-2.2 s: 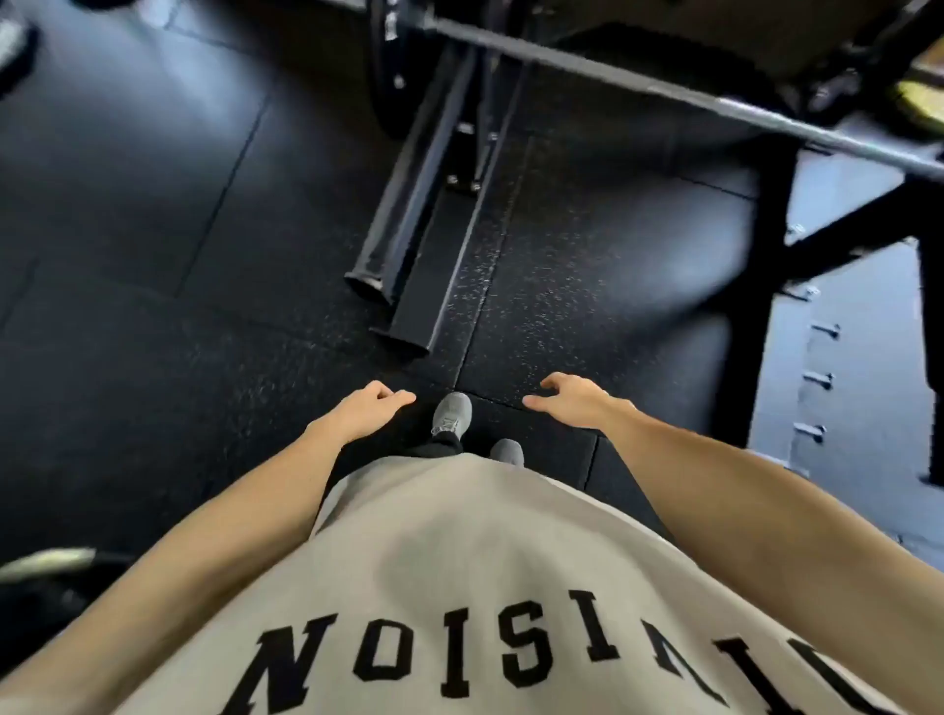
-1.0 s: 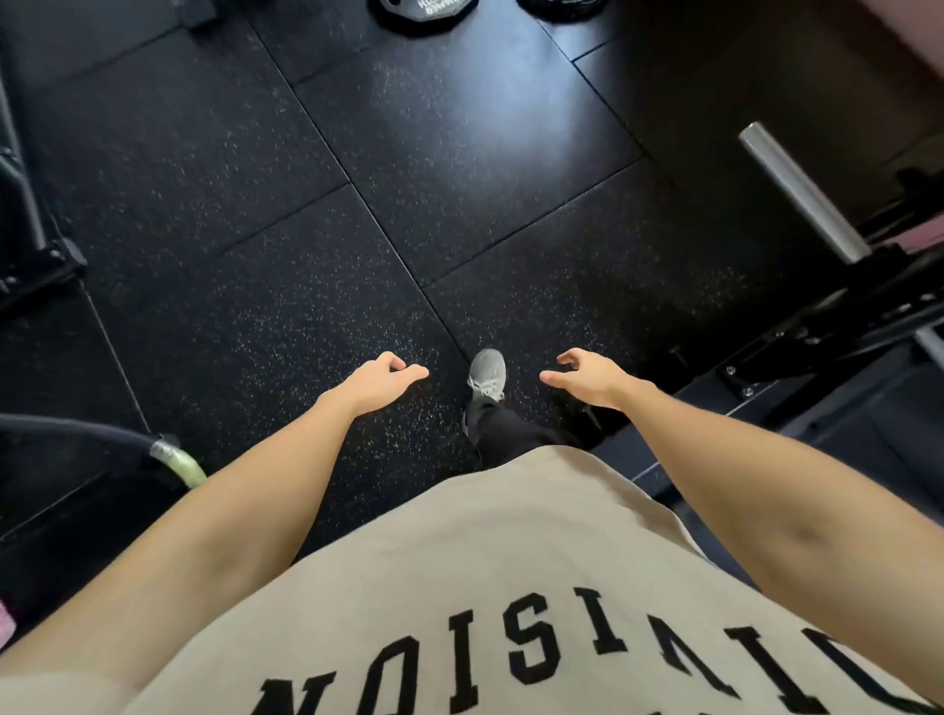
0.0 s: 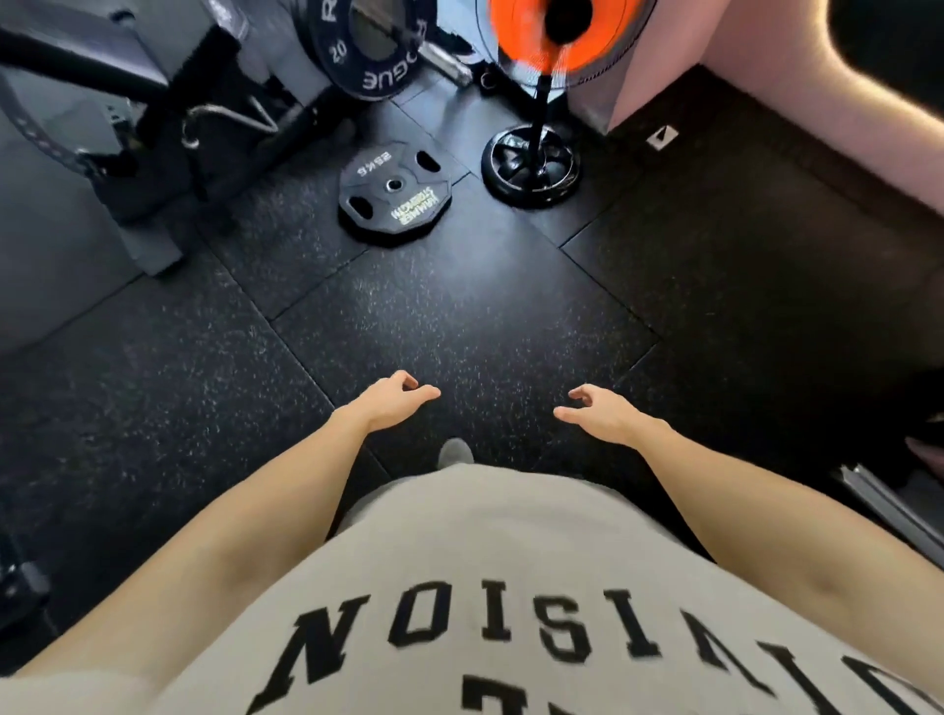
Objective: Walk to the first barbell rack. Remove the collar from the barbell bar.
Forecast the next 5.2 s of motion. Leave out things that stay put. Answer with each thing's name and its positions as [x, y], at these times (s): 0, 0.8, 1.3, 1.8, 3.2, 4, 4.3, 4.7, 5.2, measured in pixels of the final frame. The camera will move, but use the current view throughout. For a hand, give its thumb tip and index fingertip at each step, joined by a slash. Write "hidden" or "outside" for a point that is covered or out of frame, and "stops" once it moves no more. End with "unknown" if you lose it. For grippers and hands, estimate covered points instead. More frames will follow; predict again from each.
left hand: [439, 388]/[415, 387] [558, 110]/[541, 119] [693, 128]/[690, 135] [703, 201]/[717, 220] outside outside outside outside outside
right hand: [553, 407]/[569, 394] [627, 164]/[641, 176] [710, 203]/[719, 239] [625, 262]/[616, 304] outside outside outside outside outside

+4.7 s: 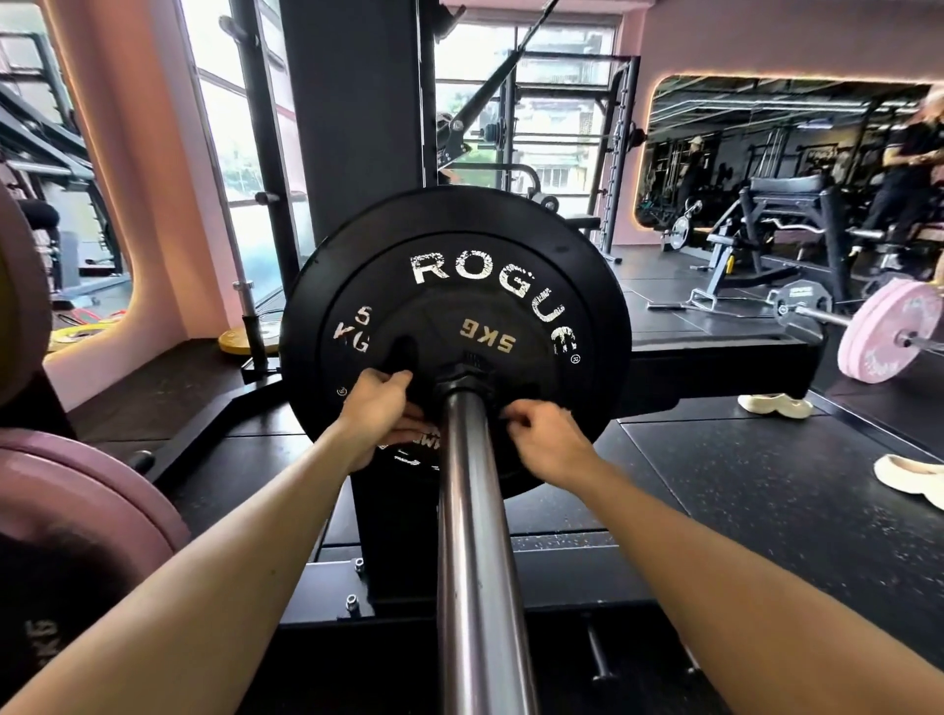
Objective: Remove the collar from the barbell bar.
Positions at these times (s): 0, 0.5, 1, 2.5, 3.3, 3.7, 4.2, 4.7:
black barbell collar: [466, 389] [464, 386] [465, 387] outside [900, 476] [745, 288] [688, 319] [687, 322]
left hand: [413, 368]/[412, 391] [451, 352]/[423, 379] [471, 356]/[466, 383] outside outside/[749, 393] [753, 317]/[695, 266] [682, 341]/[657, 314] [697, 361]/[648, 306]
right hand: [513, 415]/[498, 410] [458, 348]/[492, 399] [468, 346]/[495, 392] outside outside/[941, 434] [804, 280]/[805, 287] [728, 324]/[720, 324] [723, 328]/[737, 330]

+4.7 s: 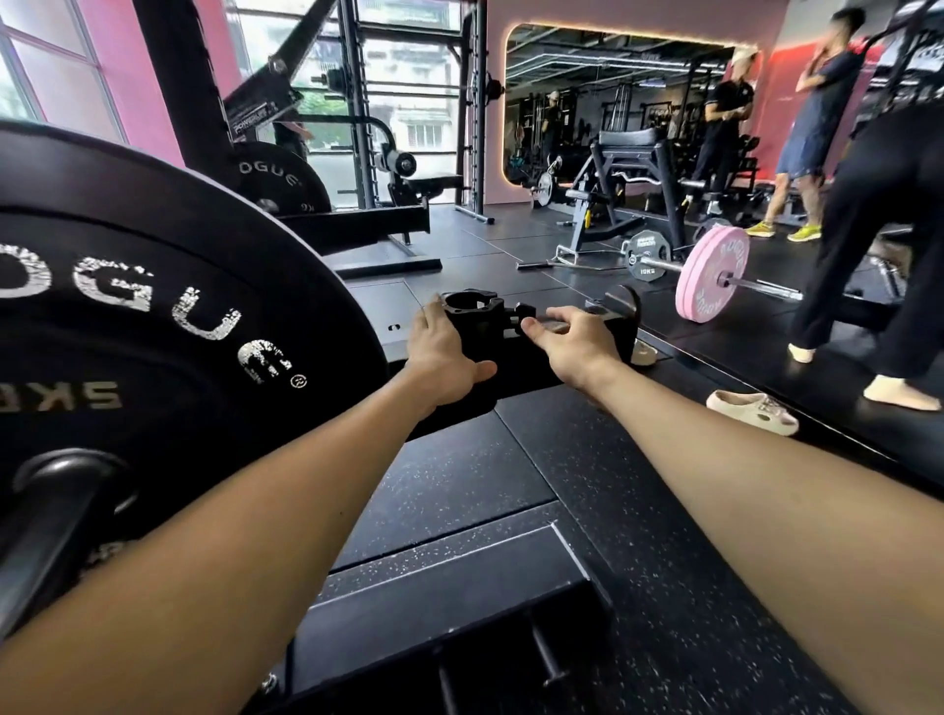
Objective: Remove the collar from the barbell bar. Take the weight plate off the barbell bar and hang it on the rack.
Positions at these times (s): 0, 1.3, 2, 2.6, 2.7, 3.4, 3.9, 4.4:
small black Hammer Strength 5 kg plate: [74, 464] [62, 487] [137, 462] outside outside hidden hidden hidden
left hand: [493, 366]/[432, 295] outside outside unknown
right hand: [521, 318]/[543, 314] [113, 509]/[220, 413] [220, 452]/[269, 390] outside outside unknown

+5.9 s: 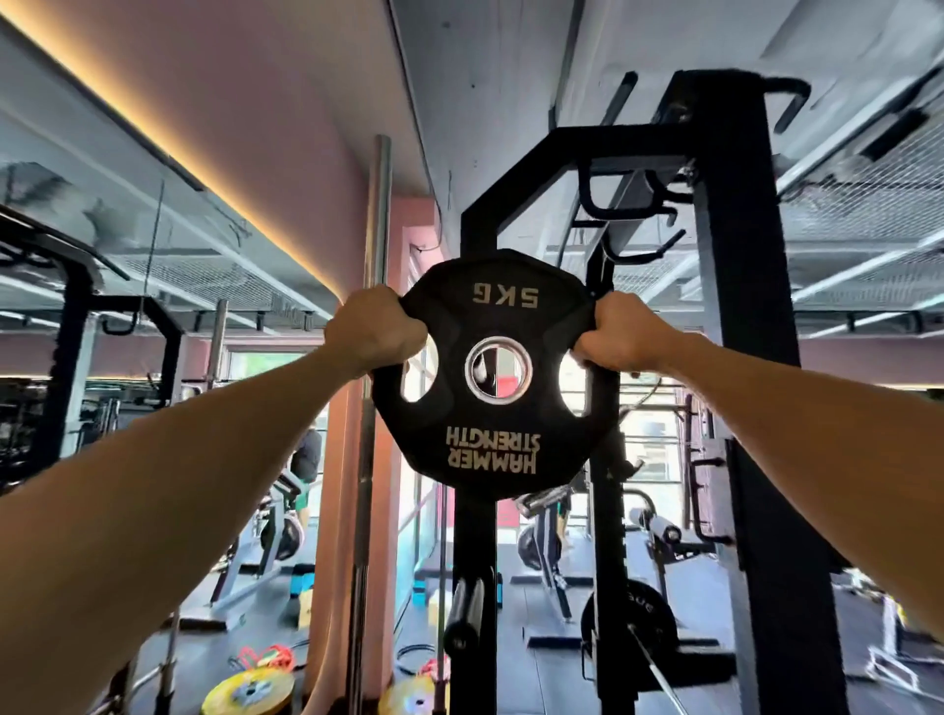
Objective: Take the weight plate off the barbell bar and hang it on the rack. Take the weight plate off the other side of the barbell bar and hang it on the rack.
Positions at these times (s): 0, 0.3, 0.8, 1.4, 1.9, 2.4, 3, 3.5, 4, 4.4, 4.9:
small black Hammer Strength 5 kg plate: [497, 372] [478, 362] [467, 360] [474, 377] [473, 370] [472, 377] [472, 377] [472, 377] [472, 377] hidden hidden
left hand: [402, 339]/[393, 339] [403, 337]/[396, 336] [406, 343]/[398, 342] [426, 359]/[421, 361] [429, 364]/[410, 362] [452, 476]/[443, 474] [532, 524]/[510, 510] [739, 671]/[677, 633] outside outside outside
right hand: [580, 356]/[597, 356] [553, 353]/[566, 354] [527, 350]/[539, 349] [524, 365]/[528, 367] [516, 360]/[533, 356] [508, 474]/[530, 468] [617, 529]/[625, 502] [846, 675]/[815, 622] outside outside outside

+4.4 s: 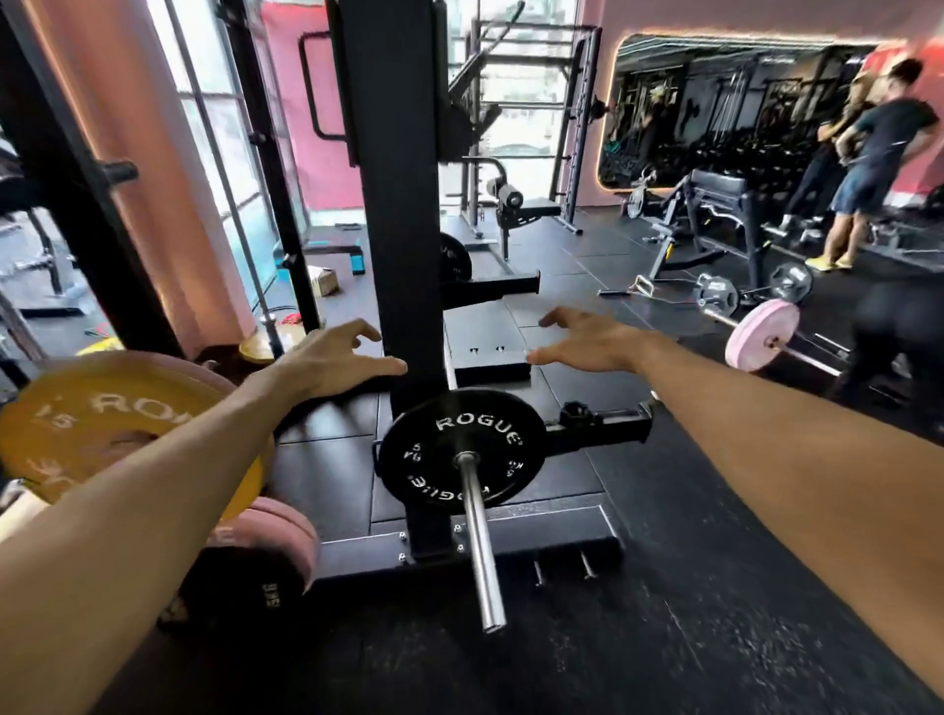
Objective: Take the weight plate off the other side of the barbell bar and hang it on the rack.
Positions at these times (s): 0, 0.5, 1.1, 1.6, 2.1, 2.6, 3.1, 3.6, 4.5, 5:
large black Rogue 5 kg bumper plate: [463, 453] [463, 453] [469, 451] [464, 446] [474, 496] [489, 579] [499, 632] [511, 549] outside outside
left hand: [414, 360]/[392, 340] [469, 473]/[443, 447] [442, 458]/[399, 414] [437, 448]/[402, 422] [442, 499]/[402, 465] [447, 586]/[400, 547] [449, 633]/[400, 581] [426, 531]/[338, 447] outside outside
right hand: [529, 352]/[541, 322] [570, 468]/[575, 436] [521, 449]/[546, 406] [502, 440]/[528, 411] [518, 489]/[546, 455] [542, 574]/[574, 528] [559, 624]/[589, 566] [615, 526]/[645, 416] outside outside

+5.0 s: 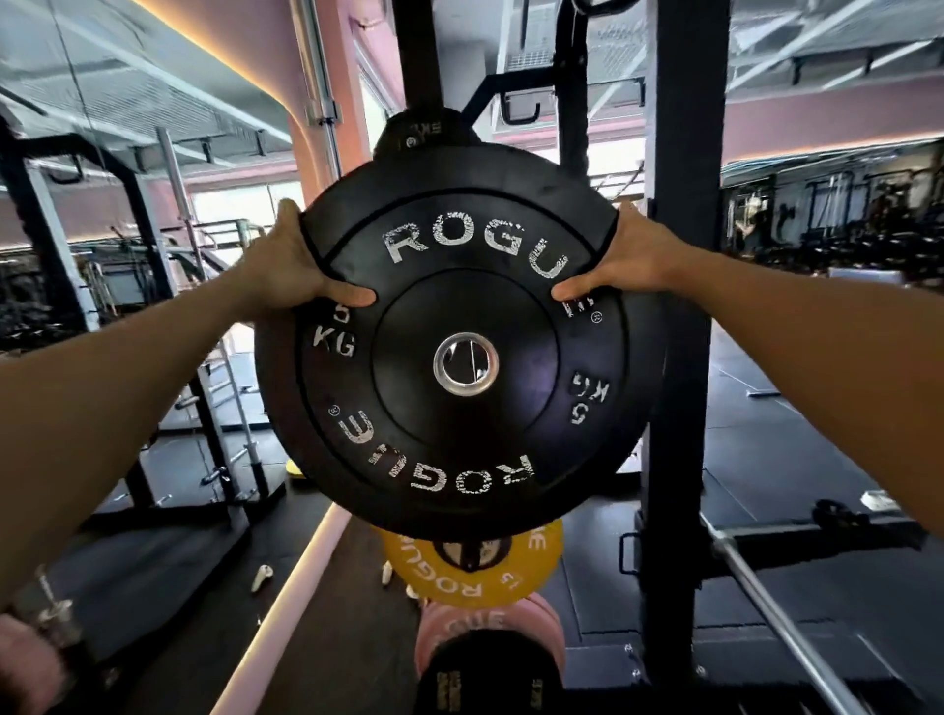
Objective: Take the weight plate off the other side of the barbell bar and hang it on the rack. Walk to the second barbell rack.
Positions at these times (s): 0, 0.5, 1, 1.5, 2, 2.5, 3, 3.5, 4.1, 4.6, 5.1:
large black Rogue 5 kg bumper plate: [465, 351] [428, 342] [438, 343] [444, 319] [446, 320] [440, 320] hidden hidden hidden hidden hidden
left hand: [378, 296]/[313, 232] [365, 304]/[323, 258] [389, 317]/[357, 280] [404, 309]/[374, 279] [404, 310]/[373, 276] [418, 429]/[406, 417] outside outside outside outside outside
right hand: [548, 297]/[572, 232] [487, 300]/[518, 251] [481, 311]/[509, 275] [486, 302]/[515, 270] [490, 304]/[520, 262] [490, 422]/[503, 419] outside outside outside outside outside

